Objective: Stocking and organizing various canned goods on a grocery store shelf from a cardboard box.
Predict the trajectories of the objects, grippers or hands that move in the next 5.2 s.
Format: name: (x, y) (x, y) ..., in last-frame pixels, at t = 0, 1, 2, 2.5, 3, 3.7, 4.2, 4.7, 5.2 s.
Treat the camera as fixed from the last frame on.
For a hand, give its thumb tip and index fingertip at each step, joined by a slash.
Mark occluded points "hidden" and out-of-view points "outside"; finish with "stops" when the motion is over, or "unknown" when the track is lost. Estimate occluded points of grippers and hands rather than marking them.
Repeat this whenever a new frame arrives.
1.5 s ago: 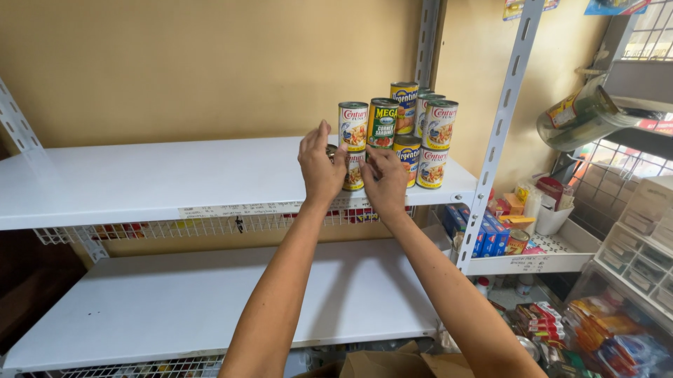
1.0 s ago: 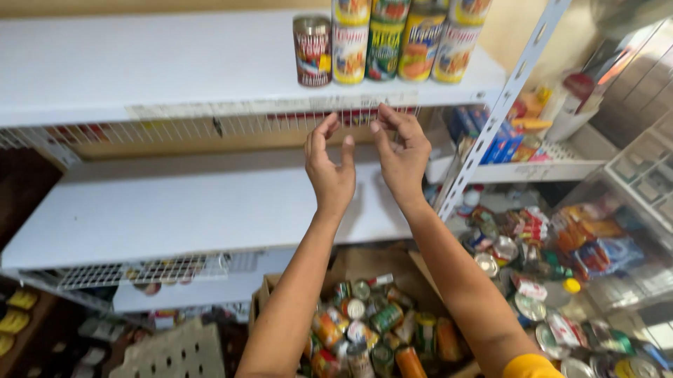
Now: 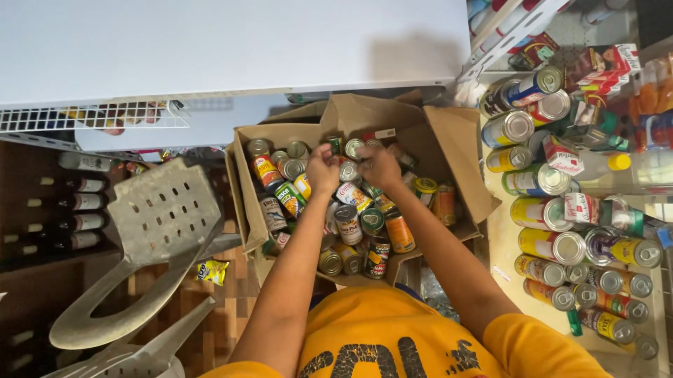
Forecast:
white Century Tuna can: (354, 196) (337, 183) (351, 176) (355, 166) (354, 168) (380, 43) hidden hidden hidden
left hand: (335, 157)/(328, 146) (347, 202)/(322, 176) (346, 187)/(322, 170) (353, 167)/(345, 157) (349, 159)/(344, 144) (365, 27)/outside outside unknown
right hand: (355, 165)/(356, 147) (338, 189)/(351, 183) (346, 177)/(358, 164) (358, 171)/(359, 148) (358, 167)/(358, 140) (382, 36)/outside outside unknown

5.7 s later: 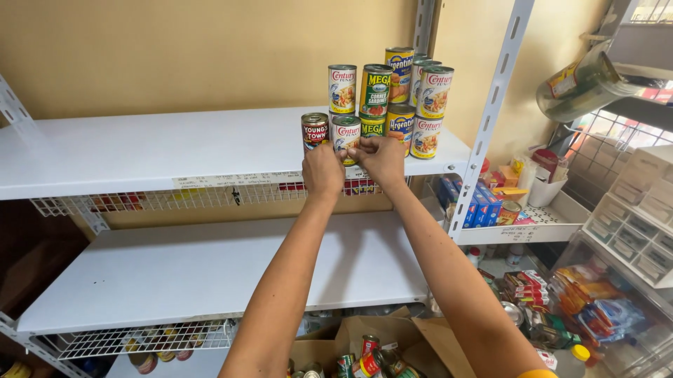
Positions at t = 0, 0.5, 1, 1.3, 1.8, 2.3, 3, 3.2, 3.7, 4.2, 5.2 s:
red and yellow CDO Karne Norte can: (368, 364) (368, 364) (368, 364) (368, 364) (368, 364) (368, 364) outside outside outside outside (369, 361)
left hand: (343, 151)/(339, 152) (342, 149)/(336, 158) (344, 148)/(334, 158) (344, 147)/(334, 158) (344, 151)/(334, 162) (356, 238)/(350, 220) outside/(348, 375) outside (356, 374)/(348, 371) outside/(355, 368) (374, 368)/(370, 352)
right hand: (350, 150)/(357, 142) (348, 148)/(360, 147) (349, 148)/(359, 152) (350, 147)/(360, 152) (351, 149)/(359, 149) (360, 238)/(365, 221) (373, 367)/(374, 355) (377, 377)/(373, 352) outside/(374, 345) outside/(374, 359) (376, 358)/(375, 352)

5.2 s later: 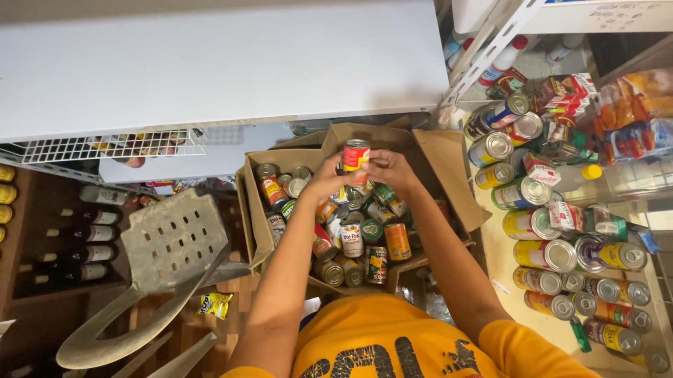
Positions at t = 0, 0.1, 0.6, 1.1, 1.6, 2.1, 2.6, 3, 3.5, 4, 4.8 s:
red and yellow CDO Karne Norte can: (355, 162) (355, 162) (345, 139) (308, 66) outside outside outside outside outside outside outside
left hand: (361, 173)/(358, 157) (363, 174)/(358, 154) (347, 141)/(343, 123) (318, 68)/(316, 33) outside outside outside outside outside outside outside
right hand: (364, 165)/(363, 157) (363, 164)/(363, 158) (354, 148)/(356, 130) (327, 73)/(334, 41) outside outside outside outside outside outside outside

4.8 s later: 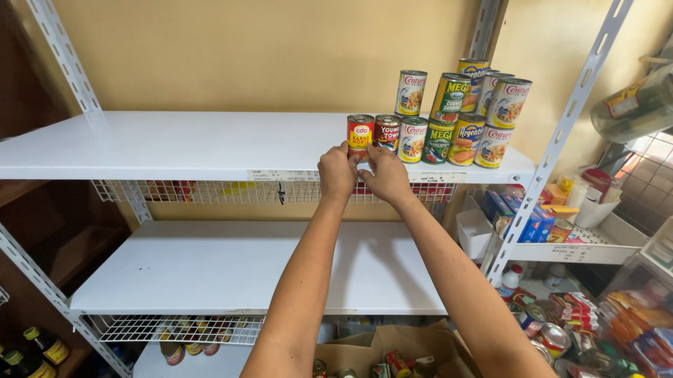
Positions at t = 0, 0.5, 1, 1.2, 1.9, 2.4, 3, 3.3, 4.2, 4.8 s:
red Mega Sardines can with yellow top: (397, 364) (397, 364) (397, 364) (397, 364) (398, 352) (392, 365) (388, 365) (393, 362) (429, 335) (454, 303)
left hand: (357, 157)/(350, 148) (360, 155)/(351, 147) (390, 235)/(387, 214) (403, 293)/(399, 273) outside/(387, 376) outside outside (391, 377)/(384, 363) (435, 348)/(418, 333) (443, 309)/(432, 292)
right hand: (361, 173)/(369, 144) (364, 172)/(371, 144) (403, 235)/(408, 214) (413, 290)/(415, 273) (410, 375)/(407, 349) outside/(396, 354) outside/(397, 356) outside/(398, 350) (436, 342)/(430, 330) (455, 307)/(446, 292)

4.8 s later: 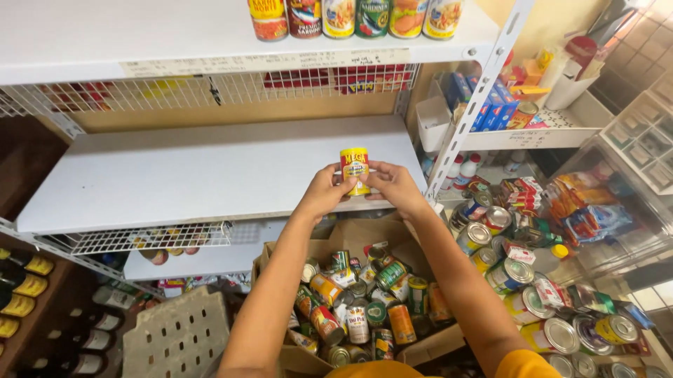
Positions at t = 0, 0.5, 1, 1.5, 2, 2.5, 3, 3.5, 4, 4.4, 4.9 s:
red Mega Sardines can with yellow top: (355, 171) (312, 105) (266, 66) (338, 14) outside outside outside outside outside outside outside
left hand: (356, 179)/(351, 166) (319, 114)/(317, 97) (279, 78)/(276, 50) (330, 42)/outside (407, 34)/outside (399, 5)/outside outside outside outside outside outside
right hand: (364, 175)/(362, 164) (325, 115)/(328, 93) (283, 79)/(286, 52) (338, 41)/outside (425, 17)/outside (421, 3)/outside outside outside outside outside outside

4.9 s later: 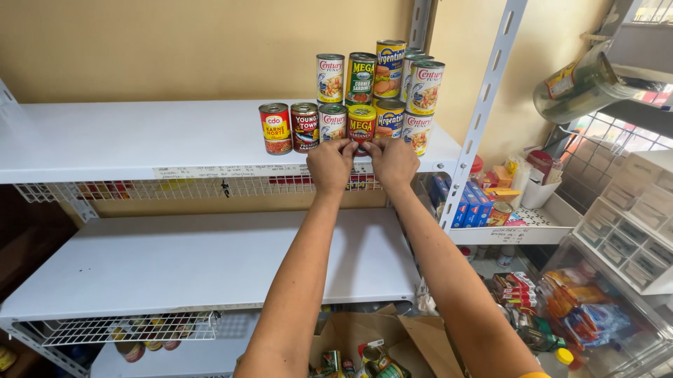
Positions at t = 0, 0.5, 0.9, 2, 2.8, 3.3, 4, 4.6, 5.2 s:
white Century Tuna can: hidden hidden hidden outside outside outside (340, 350) (343, 358) (346, 355)
left hand: (356, 142)/(348, 139) (357, 146)/(350, 137) (360, 233)/(352, 216) outside/(301, 377) outside outside (337, 358)/(340, 369) (345, 368)/(345, 364) (350, 359)/(350, 354)
right hand: (366, 143)/(374, 146) (368, 141)/(375, 141) (374, 213)/(378, 203) outside/(344, 370) outside/(342, 368) outside/(337, 376) (342, 370)/(356, 350) (350, 364)/(350, 356) (354, 359)/(353, 349)

